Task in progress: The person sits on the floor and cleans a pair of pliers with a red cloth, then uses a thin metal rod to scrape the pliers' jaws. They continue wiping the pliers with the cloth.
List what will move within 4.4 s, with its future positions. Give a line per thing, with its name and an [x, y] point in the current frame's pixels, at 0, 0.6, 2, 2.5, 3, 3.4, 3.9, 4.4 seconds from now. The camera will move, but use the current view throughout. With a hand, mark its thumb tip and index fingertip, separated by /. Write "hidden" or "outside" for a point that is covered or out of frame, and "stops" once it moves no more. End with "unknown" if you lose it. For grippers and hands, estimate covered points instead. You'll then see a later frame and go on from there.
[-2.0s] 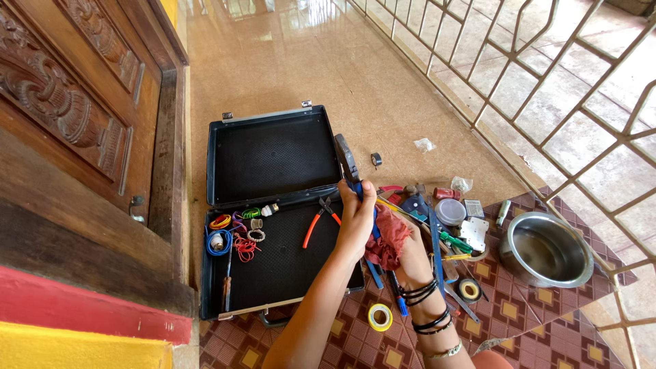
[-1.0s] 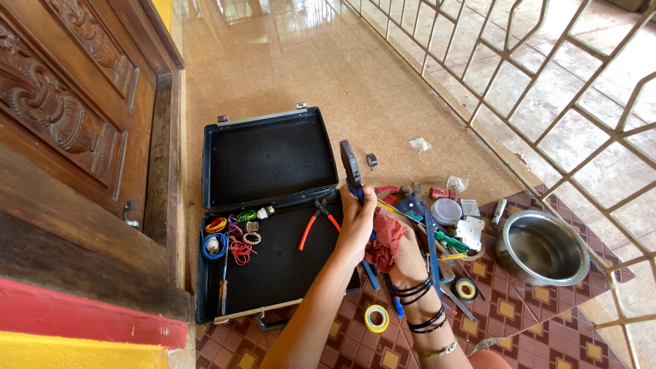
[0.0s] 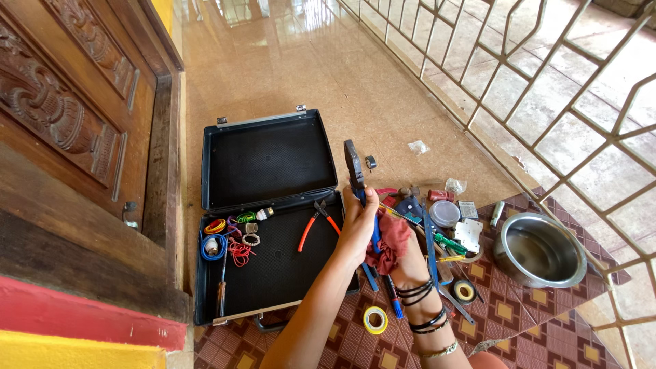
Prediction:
blue-handled pliers: [361, 193] [358, 192] [352, 193] [363, 205] [373, 202] [399, 192] [374, 206] [410, 202]
red cloth: [391, 241] [386, 240] [396, 233] [411, 221] [384, 227] [405, 206] [386, 220] [414, 222]
left hand: [371, 188]/[370, 193] [367, 186]/[367, 196] [337, 184]/[364, 179] [372, 231]/[377, 195] [353, 208]/[388, 195] [383, 230]/[403, 211] [359, 201]/[375, 187] [353, 188]/[374, 202]
right hand: [388, 215]/[371, 209] [383, 221]/[371, 208] [396, 214]/[383, 203] [415, 207]/[406, 194] [376, 220]/[369, 211] [401, 208]/[402, 193] [381, 230]/[380, 205] [417, 228]/[412, 207]

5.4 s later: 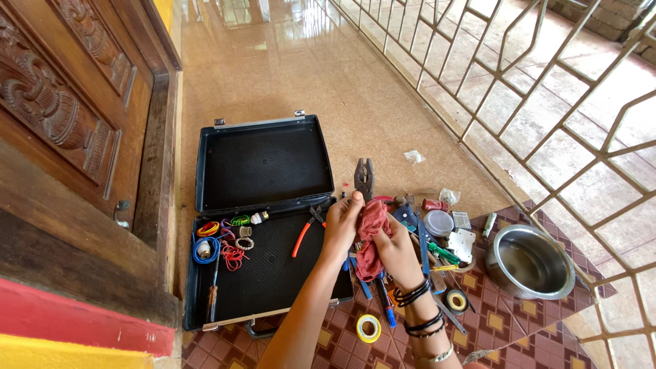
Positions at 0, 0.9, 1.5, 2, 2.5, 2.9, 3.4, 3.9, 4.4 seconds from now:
blue-handled pliers: [364, 205] [365, 201] [345, 186] [355, 184] [365, 200] [380, 226] [380, 235] [386, 241] [388, 226]
red cloth: [372, 234] [380, 225] [379, 247] [378, 248] [383, 260] [412, 208] [411, 217] [410, 210] [415, 211]
left hand: [357, 191]/[363, 214] [367, 196]/[369, 214] [332, 175]/[344, 199] [345, 174]/[356, 198] [379, 208]/[380, 210] [396, 240]/[368, 237] [397, 262]/[364, 249] [404, 263]/[374, 253] [381, 230]/[385, 225]
right hand: [372, 227]/[365, 217] [384, 228]/[376, 196] [381, 230]/[374, 211] [381, 246]/[384, 224] [387, 261]/[382, 236] [411, 226]/[409, 201] [407, 239]/[411, 205] [405, 215]/[417, 202] [414, 212]/[416, 200]

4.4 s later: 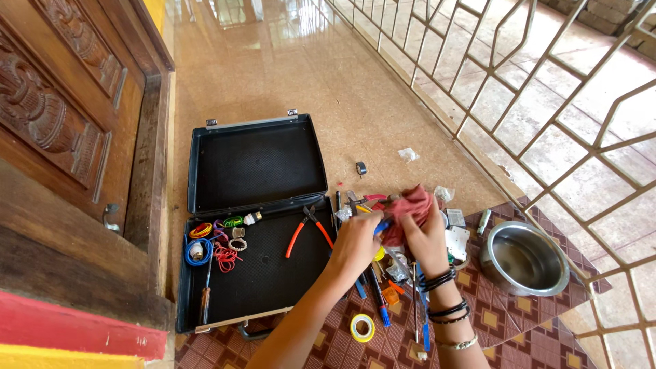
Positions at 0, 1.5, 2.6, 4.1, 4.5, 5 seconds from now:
blue-handled pliers: [381, 227] [368, 221] [379, 234] [395, 207] [367, 199] [353, 189]
red cloth: [408, 211] [406, 228] [412, 227] [419, 227] [409, 229] [379, 220]
left hand: [374, 231]/[378, 226] [362, 229]/[363, 226] [382, 252]/[378, 234] [386, 193]/[394, 188] [344, 169]/[356, 167] [358, 163]/[354, 162]
right hand: [406, 212]/[409, 200] [403, 225]/[399, 209] [412, 210]/[418, 191] [432, 220]/[422, 214] [418, 218]/[412, 211] [376, 228]/[381, 205]

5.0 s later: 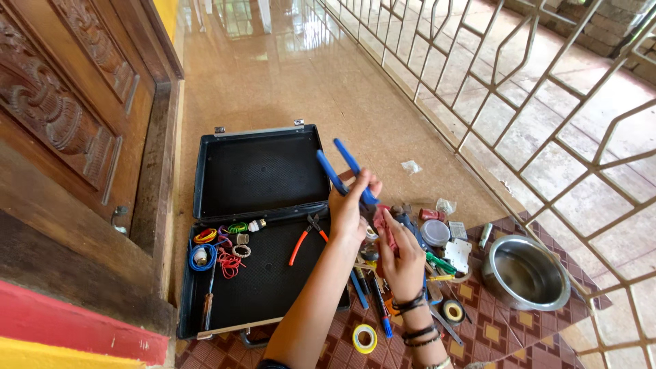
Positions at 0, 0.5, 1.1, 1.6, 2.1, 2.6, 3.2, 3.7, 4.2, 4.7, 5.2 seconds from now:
blue-handled pliers: [361, 196] [362, 189] [358, 188] [355, 186] [351, 188] [354, 191] [358, 198] [366, 203] [372, 210] [391, 213] [395, 232]
red cloth: [385, 225] [391, 242] [378, 227] [372, 226] [364, 232] [372, 243] [388, 228] [392, 239] [392, 236] [415, 245] [422, 252]
left hand: [366, 171]/[362, 170] [363, 162]/[360, 169] [362, 163]/[360, 170] [359, 164]/[356, 170] [355, 165]/[353, 171] [358, 170]/[356, 176] [363, 174]/[352, 186] [351, 177]/[368, 171] [377, 195]/[376, 184] [389, 207]/[367, 186] [393, 263]/[375, 238]
right hand: [382, 233]/[388, 211] [382, 235]/[382, 221] [380, 246]/[376, 229] [379, 242]/[377, 220] [372, 248]/[367, 226] [372, 245]/[369, 225] [381, 233]/[390, 215] [383, 235]/[383, 242] [381, 237]/[392, 228] [407, 235]/[400, 245] [474, 231]/[446, 226]

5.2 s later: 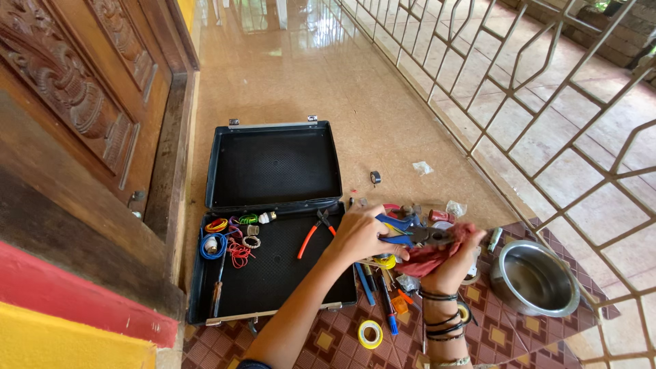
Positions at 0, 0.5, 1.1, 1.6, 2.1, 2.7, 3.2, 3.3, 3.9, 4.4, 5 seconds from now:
blue-handled pliers: [406, 232] [386, 216] [358, 204] [369, 206] [357, 193] [376, 203] [376, 204] [377, 202] [371, 204] [371, 206] [382, 205]
red cloth: [433, 252] [405, 237] [363, 248] [373, 219] [405, 246] [399, 230] [391, 226] [388, 224] [386, 219] [385, 214] [387, 218]
left hand: [403, 263]/[385, 237] [377, 221]/[394, 246] [342, 203]/[365, 217] [356, 208]/[379, 217] [337, 192]/[356, 216] [367, 199]/[374, 218] [369, 196]/[376, 214] [368, 195]/[374, 214] [367, 193]/[368, 216] [365, 195]/[366, 226] [374, 194]/[379, 229]
right hand: [487, 233]/[458, 227] [414, 243]/[416, 231] [369, 264]/[365, 250] [381, 233]/[379, 216] [417, 241]/[413, 223] [403, 240]/[385, 215] [396, 238]/[384, 211] [395, 239]/[383, 212] [396, 236]/[380, 208] [397, 232]/[381, 202] [401, 233]/[388, 204]

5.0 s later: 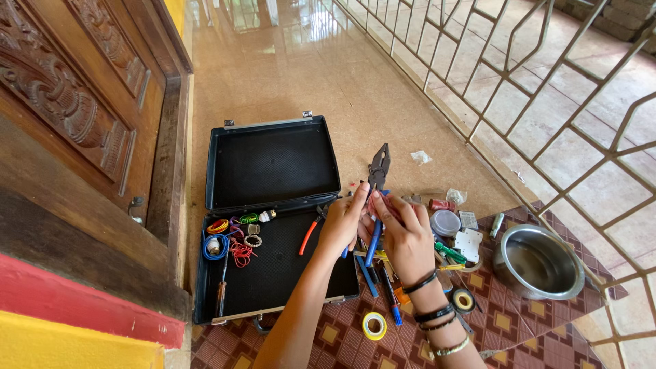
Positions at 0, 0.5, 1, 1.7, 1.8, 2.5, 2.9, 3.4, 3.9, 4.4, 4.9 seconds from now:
blue-handled pliers: [372, 195] [375, 195] [358, 182] [369, 204] [371, 204] [375, 210] [382, 210] [370, 187] [360, 183] [358, 183] [347, 176]
red cloth: [376, 208] [380, 209] [368, 251] [363, 253] [383, 250] [368, 236] [387, 230] [365, 247] [366, 243] [364, 184] [376, 216]
left hand: [363, 185]/[370, 219] [364, 186]/[368, 220] [346, 175]/[354, 205] [368, 211]/[385, 212] [366, 211]/[389, 211] [345, 192]/[404, 209] [362, 193]/[415, 213] [349, 174]/[397, 189] [339, 170]/[390, 177] [339, 170]/[376, 172] [327, 164]/[365, 164]
right hand: [391, 222]/[375, 194] [393, 225]/[380, 197] [375, 263]/[362, 241] [373, 259]/[359, 245] [387, 250]/[376, 233] [380, 255]/[362, 227] [393, 250]/[375, 216] [381, 268]/[357, 238] [373, 256]/[350, 233] [377, 202]/[362, 177] [385, 202]/[382, 184]

